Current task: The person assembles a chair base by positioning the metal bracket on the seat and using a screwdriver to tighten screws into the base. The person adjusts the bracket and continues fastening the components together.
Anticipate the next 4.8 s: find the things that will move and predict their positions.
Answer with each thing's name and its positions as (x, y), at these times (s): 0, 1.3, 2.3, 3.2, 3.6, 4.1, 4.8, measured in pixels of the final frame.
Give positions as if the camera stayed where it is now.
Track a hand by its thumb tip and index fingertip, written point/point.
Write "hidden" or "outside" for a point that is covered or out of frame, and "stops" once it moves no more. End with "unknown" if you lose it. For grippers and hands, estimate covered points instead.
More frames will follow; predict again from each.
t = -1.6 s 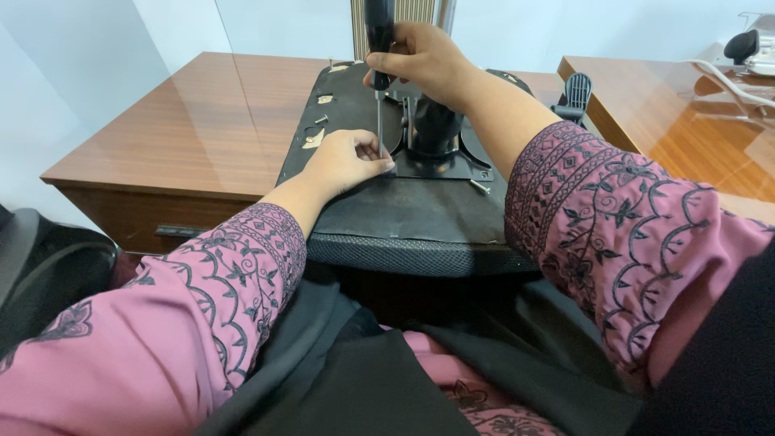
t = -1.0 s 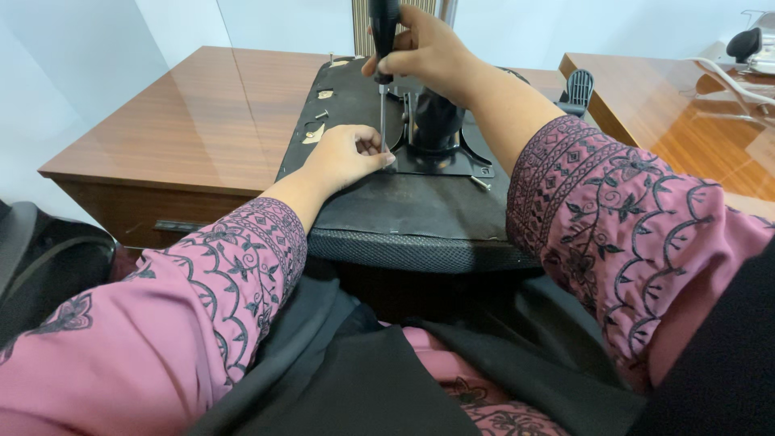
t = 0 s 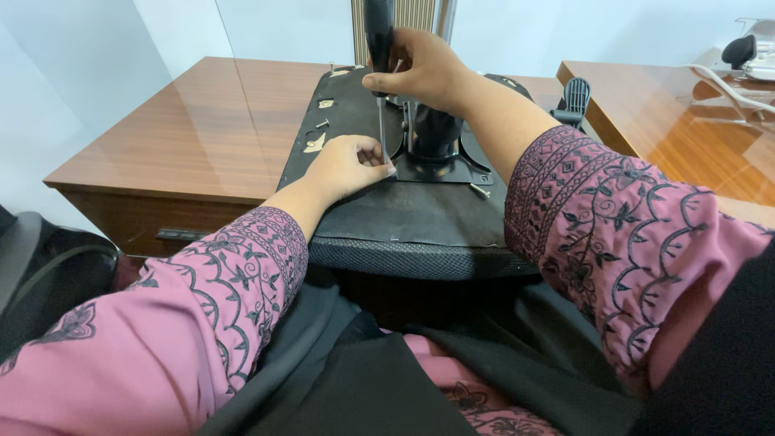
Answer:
right hand: (368, 87)/(378, 58) (384, 80)/(378, 60) (368, 86)/(388, 61) (374, 90)/(371, 61) (384, 86)/(375, 38) (373, 87)/(381, 47) (371, 87)/(381, 62)

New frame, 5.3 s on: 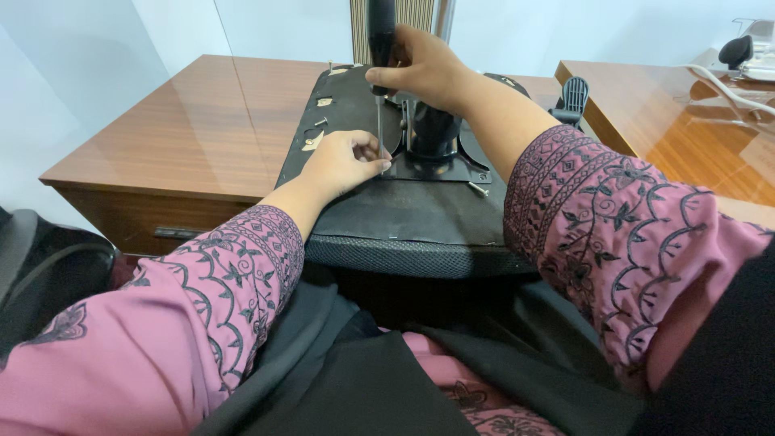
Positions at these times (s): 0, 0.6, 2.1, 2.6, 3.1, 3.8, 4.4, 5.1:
right hand: (371, 77)/(374, 52) (368, 86)/(377, 48) (374, 83)/(374, 63) (375, 87)/(377, 74) (368, 94)/(371, 56) (384, 84)/(375, 58) (384, 87)/(377, 46) (380, 86)/(373, 62)

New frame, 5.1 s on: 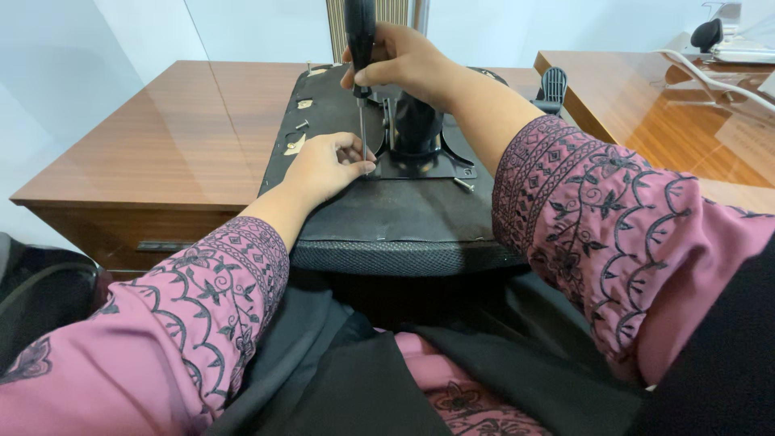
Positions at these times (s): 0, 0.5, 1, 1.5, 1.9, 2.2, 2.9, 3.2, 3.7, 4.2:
left hand: (371, 169)/(368, 162) (371, 166)/(367, 162) (371, 166)/(368, 161) (371, 166)/(368, 162) (371, 161)/(364, 156) (366, 153)/(363, 152) (383, 161)/(365, 157) (357, 100)/(357, 114) (355, 96)/(361, 95) (356, 100)/(364, 103)
right hand: (357, 82)/(348, 56) (348, 86)/(350, 52) (348, 86)/(350, 60) (348, 84)/(349, 63) (346, 84)/(355, 53) (343, 87)/(352, 51) (340, 84)/(367, 68) (340, 84)/(363, 65) (338, 84)/(365, 69) (353, 80)/(354, 60)

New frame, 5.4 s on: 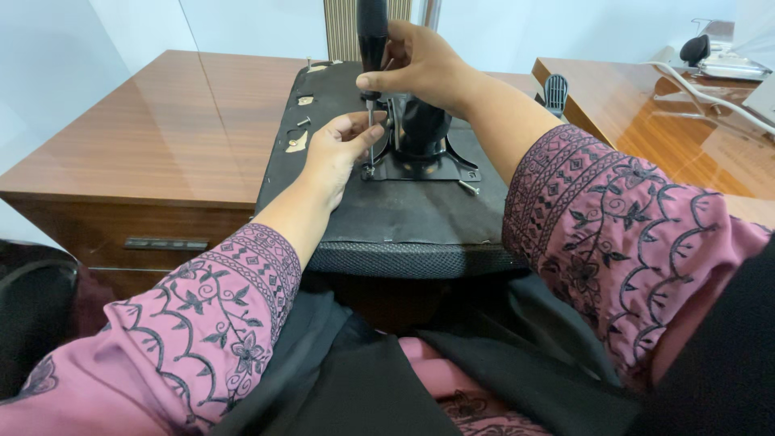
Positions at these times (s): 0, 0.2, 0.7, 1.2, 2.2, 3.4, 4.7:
right hand: (364, 86)/(362, 54) (372, 84)/(359, 60) (363, 82)/(362, 61) (365, 88)/(360, 66) (356, 95)/(375, 69) (370, 85)/(362, 71) (369, 93)/(368, 81)

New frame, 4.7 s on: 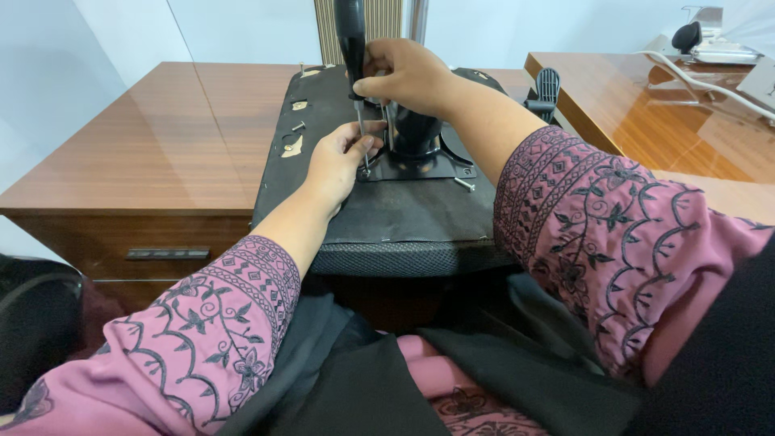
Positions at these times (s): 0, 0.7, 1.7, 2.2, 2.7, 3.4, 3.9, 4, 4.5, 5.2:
left hand: (371, 138)/(383, 126) (371, 140)/(383, 127) (377, 157)/(379, 144) (377, 163)/(377, 154) (376, 165)/(375, 152) (374, 146)/(364, 138) (371, 147)/(367, 137) (371, 147)/(368, 137) (369, 145)/(372, 137) (371, 146)/(374, 134)
right hand: (360, 89)/(358, 78) (355, 90)/(354, 74) (342, 101)/(364, 67) (349, 89)/(358, 57) (357, 83)/(353, 71) (351, 89)/(356, 65) (353, 90)/(361, 66) (354, 90)/(361, 68) (348, 83)/(362, 79) (346, 84)/(359, 69)

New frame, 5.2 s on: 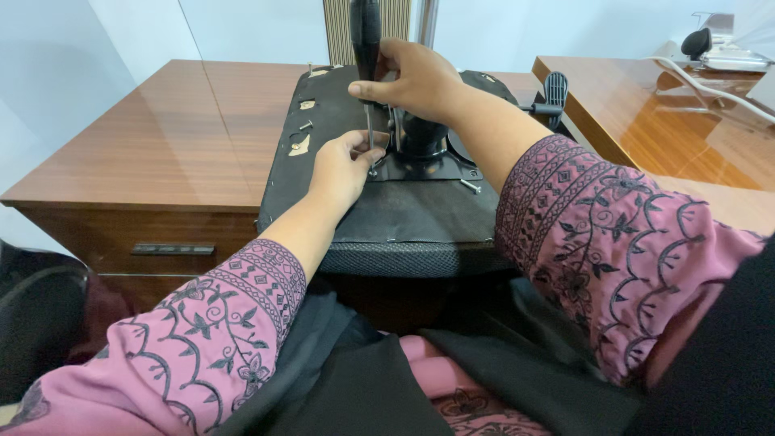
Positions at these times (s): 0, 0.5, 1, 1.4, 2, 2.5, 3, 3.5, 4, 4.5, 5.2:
left hand: (380, 153)/(383, 140) (380, 154)/(385, 139) (374, 148)/(382, 139) (342, 98)/(368, 122) (351, 92)/(371, 92) (346, 97)/(367, 102) (336, 91)/(358, 87) (355, 104)/(363, 93) (355, 101)/(362, 98) (350, 97)/(363, 99) (360, 109)/(361, 94)
right hand: (357, 90)/(371, 76) (360, 88)/(368, 74) (363, 87)/(367, 76) (362, 86)/(371, 70) (364, 85)/(359, 55) (353, 96)/(343, 67) (352, 90)/(342, 55) (348, 88)/(344, 52) (356, 86)/(344, 55) (358, 82)/(346, 48) (370, 77)/(344, 48)

